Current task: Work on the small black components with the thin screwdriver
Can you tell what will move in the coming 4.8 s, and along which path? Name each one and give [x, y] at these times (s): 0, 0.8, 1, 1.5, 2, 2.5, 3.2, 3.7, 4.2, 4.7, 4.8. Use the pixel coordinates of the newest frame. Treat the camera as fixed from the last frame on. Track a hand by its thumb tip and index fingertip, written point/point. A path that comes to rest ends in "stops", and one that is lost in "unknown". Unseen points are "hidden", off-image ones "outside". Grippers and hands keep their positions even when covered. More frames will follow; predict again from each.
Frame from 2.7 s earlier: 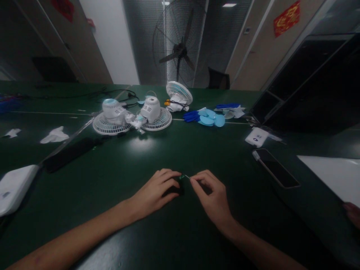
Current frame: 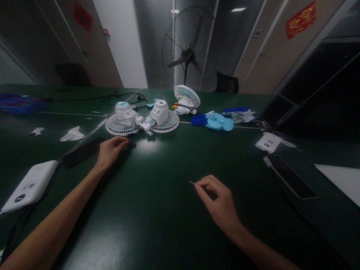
thin screwdriver: [197, 186] [197, 186] [197, 186] [197, 186] [193, 192] [190, 197] [194, 190] stops
small black component: [131, 145] [132, 144] [133, 144] [133, 144] [164, 174] [178, 191] [179, 195] [139, 148] [135, 145] stops
left hand: [127, 143]/[127, 141] [130, 145]/[130, 141] [131, 145]/[130, 141] [132, 145]/[130, 141] [163, 176]/[169, 168] [175, 197]/[185, 183] [175, 204]/[184, 192] [139, 151]/[140, 148] [130, 150]/[128, 149] [134, 145]/[132, 144] [135, 145]/[133, 143]
right hand: [199, 186]/[196, 190] [198, 186]/[196, 190] [199, 186]/[196, 190] [199, 187]/[196, 190] [194, 192]/[192, 195] [192, 197]/[189, 200] [195, 190]/[192, 194] stops

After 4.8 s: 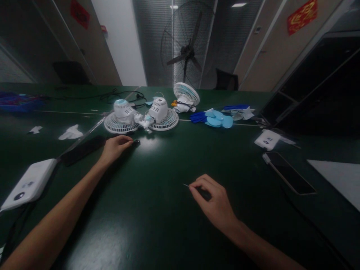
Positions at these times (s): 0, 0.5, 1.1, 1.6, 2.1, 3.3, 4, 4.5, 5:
thin screwdriver: [192, 187] [192, 187] [190, 190] [190, 193] [189, 195] [190, 189] stops
small black component: [136, 143] [136, 142] [167, 174] [177, 189] [178, 191] [130, 140] [131, 141] [132, 140] [147, 154]
left hand: [134, 143]/[132, 141] [135, 142]/[133, 139] [164, 174]/[166, 173] [175, 192]/[178, 190] [176, 195]/[178, 193] [131, 143]/[131, 138] [127, 142]/[125, 140] [130, 141]/[131, 139] [145, 154]/[145, 154]
right hand: [193, 188]/[190, 191] [193, 188]/[190, 191] [192, 191]/[188, 193] [192, 193]/[189, 195] [191, 195]/[187, 197] [193, 190]/[190, 192] stops

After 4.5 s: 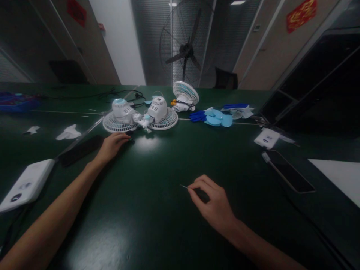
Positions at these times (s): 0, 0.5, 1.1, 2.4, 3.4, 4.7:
thin screwdriver: [190, 188] [190, 190] [188, 196] [191, 187] [190, 193] [192, 188]
small black component: [130, 140] [147, 153] [174, 191] [127, 142] [176, 189] hidden
left hand: [129, 141]/[130, 139] [144, 154]/[144, 154] [173, 193]/[172, 191] [128, 144]/[128, 142] [176, 196]/[178, 192] [111, 148]/[106, 146]

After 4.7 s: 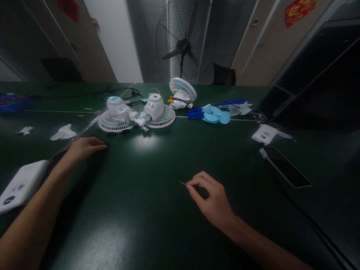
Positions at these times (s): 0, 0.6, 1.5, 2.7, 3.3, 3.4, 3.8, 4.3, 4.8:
thin screwdriver: [189, 185] [187, 189] [189, 184] [188, 186] [186, 191] [185, 191] [185, 192] [188, 190] [184, 190]
small black component: hidden [169, 180] [170, 177] hidden [174, 187] [173, 187] [175, 187] [173, 185] [174, 188]
left hand: [107, 147]/[102, 145] [169, 183]/[171, 180] [168, 180]/[171, 177] [145, 159]/[150, 155] [173, 192]/[177, 187] [174, 193]/[178, 188] [173, 194]/[180, 179] [172, 189]/[180, 176] [175, 197]/[183, 181]

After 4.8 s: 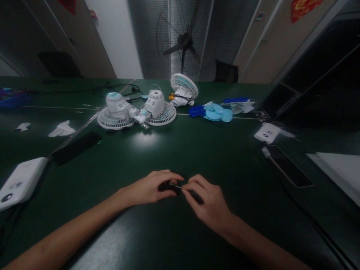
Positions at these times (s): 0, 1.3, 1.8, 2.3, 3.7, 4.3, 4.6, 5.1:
thin screwdriver: [185, 189] [191, 184] [190, 184] [189, 185] stops
small black component: [175, 187] hidden hidden [161, 163] hidden hidden hidden hidden
left hand: [176, 196]/[185, 180] [124, 140]/[122, 139] [120, 142]/[125, 138] [157, 166]/[163, 157] [143, 149]/[145, 146] [125, 142]/[124, 139] stops

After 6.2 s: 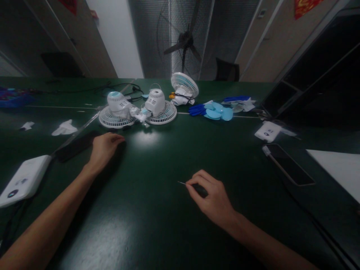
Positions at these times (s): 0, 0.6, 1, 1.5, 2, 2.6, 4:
left hand: [124, 140]/[124, 139] [119, 147]/[126, 139] [120, 145]/[128, 137] [161, 167]/[168, 164] [173, 186]/[183, 169] [174, 189]/[185, 169] [176, 192]/[184, 175]

